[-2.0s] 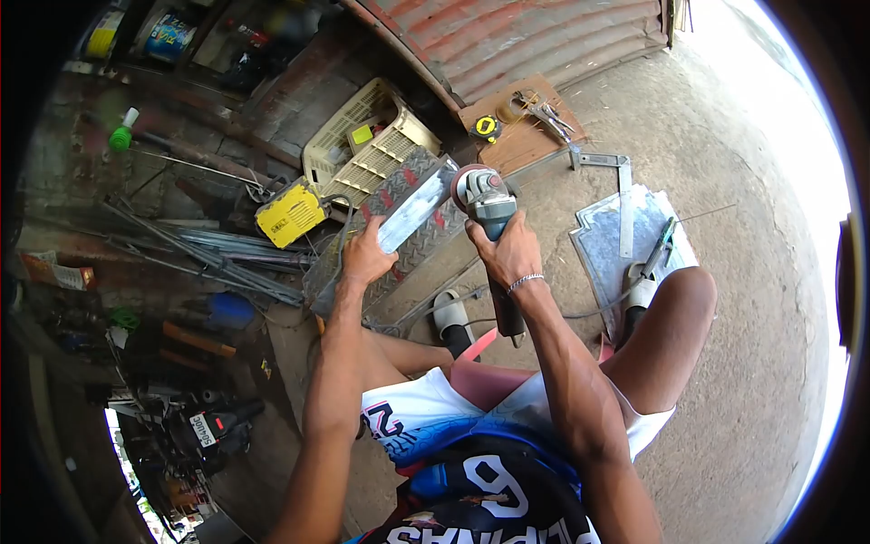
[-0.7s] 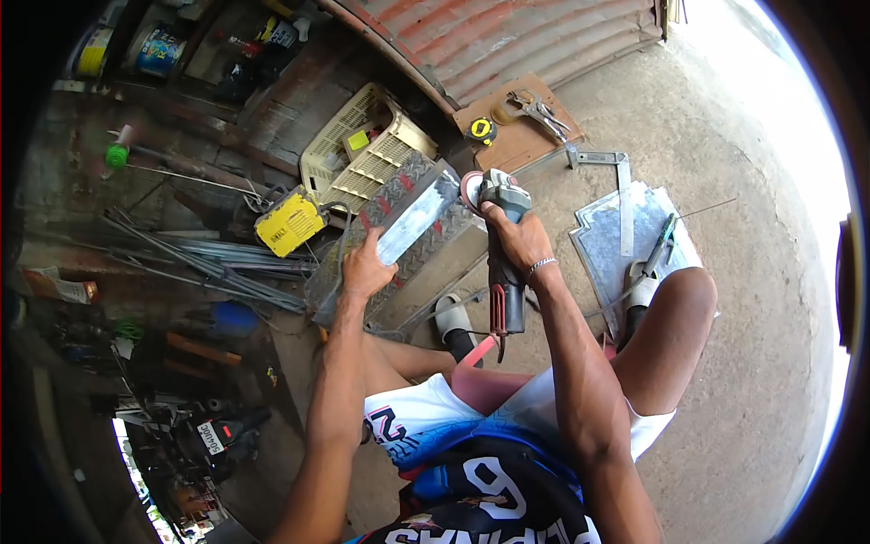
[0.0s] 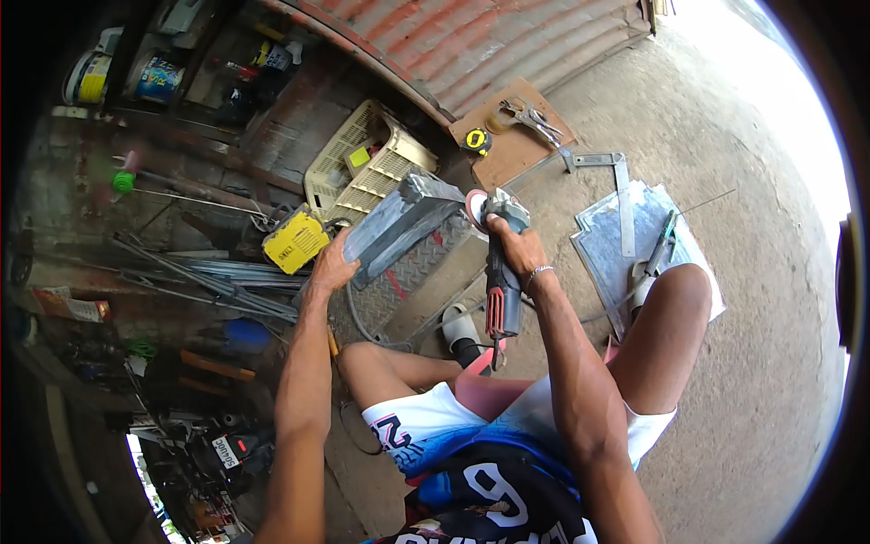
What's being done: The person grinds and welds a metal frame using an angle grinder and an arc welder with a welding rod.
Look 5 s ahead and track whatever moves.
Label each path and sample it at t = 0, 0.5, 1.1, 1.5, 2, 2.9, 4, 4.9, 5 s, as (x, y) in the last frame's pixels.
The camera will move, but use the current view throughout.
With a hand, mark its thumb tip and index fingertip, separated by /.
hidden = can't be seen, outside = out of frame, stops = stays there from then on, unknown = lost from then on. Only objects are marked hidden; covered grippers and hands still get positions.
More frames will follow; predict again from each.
angle grinder: (503, 258) (478, 241) (474, 233) (480, 237) (473, 227) (487, 246) (529, 272) (542, 267) (544, 268)
gray sheet-metal frame: (389, 234) (377, 236) (377, 237) (376, 235) (377, 241) (381, 234) (379, 217) stops
left hand: (357, 261)/(353, 228) (353, 264)/(355, 227) (353, 264)/(354, 229) (354, 262)/(354, 228) (355, 270)/(356, 236) (353, 258)/(352, 223) (354, 225)/(341, 210) (344, 226)/(338, 210) (345, 228)/(339, 212)
right hand: (490, 221)/(499, 243) (458, 196)/(470, 224) (449, 196)/(466, 220) (453, 201)/(473, 221) (445, 190)/(467, 209) (469, 213)/(494, 219) (536, 262)/(534, 271) (547, 263)/(549, 273) (550, 266)/(555, 276)

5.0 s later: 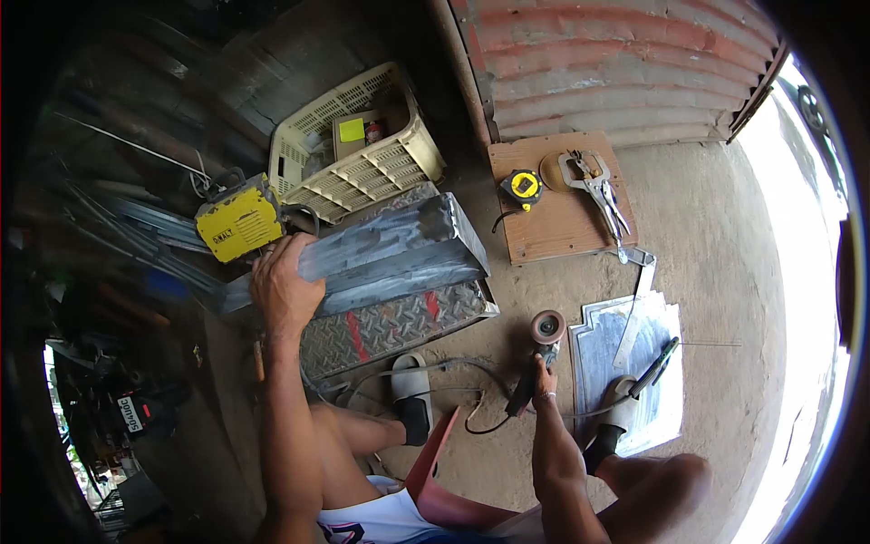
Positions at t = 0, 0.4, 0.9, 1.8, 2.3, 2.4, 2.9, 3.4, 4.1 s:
angle grinder: (537, 363) (549, 371) (552, 373) (540, 381) stops
gray sheet-metal frame: (364, 261) (358, 271) (362, 277) (342, 274) (342, 277) (344, 276) (335, 278) (318, 280) (329, 274)
green electrode holder with welding rod: (652, 370) (652, 370) (652, 370) (652, 370) (654, 369) (653, 370) (635, 409) (691, 398) (676, 501)
left hand: (312, 270)/(310, 244) (314, 277)/(312, 257) (313, 285)/(310, 265) (321, 266)/(309, 244) (324, 265)/(313, 242) (326, 264)/(316, 240) (330, 271)/(314, 245) (280, 266)/(283, 242) (297, 245)/(302, 220)
right hand: (539, 354)/(536, 360) (538, 369)/(551, 373) (541, 378)/(550, 375) (605, 375)/(602, 374) (630, 377)/(638, 386) (623, 381)/(628, 390) (630, 414)/(612, 409) (679, 396)/(669, 402) (653, 529)/(642, 521)

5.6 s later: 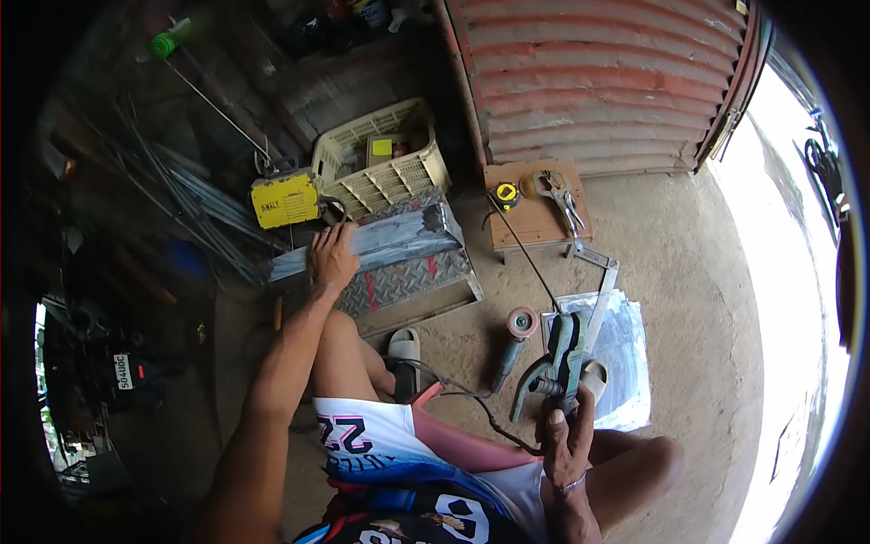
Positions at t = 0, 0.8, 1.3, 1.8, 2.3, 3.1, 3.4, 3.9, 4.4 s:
gray sheet-metal frame: (372, 245) (377, 225) (361, 245) (362, 238) (376, 229) stops
green electrode holder with welding rod: (563, 370) (575, 359) (562, 361) (559, 387) (542, 385) (527, 373) (528, 369) stops
left hand: (349, 252)/(353, 227) (367, 216)/(373, 198) (375, 247)/(374, 226) (363, 237)/(367, 218) (365, 232)/(365, 209) stops
right hand: (556, 413)/(567, 383) (563, 392)/(586, 363) (556, 391)/(571, 366) (547, 417)/(572, 385) (530, 422)/(569, 383) (516, 410)/(547, 372) (517, 408)/(548, 371) (515, 402)/(546, 363) (513, 400)/(548, 362)

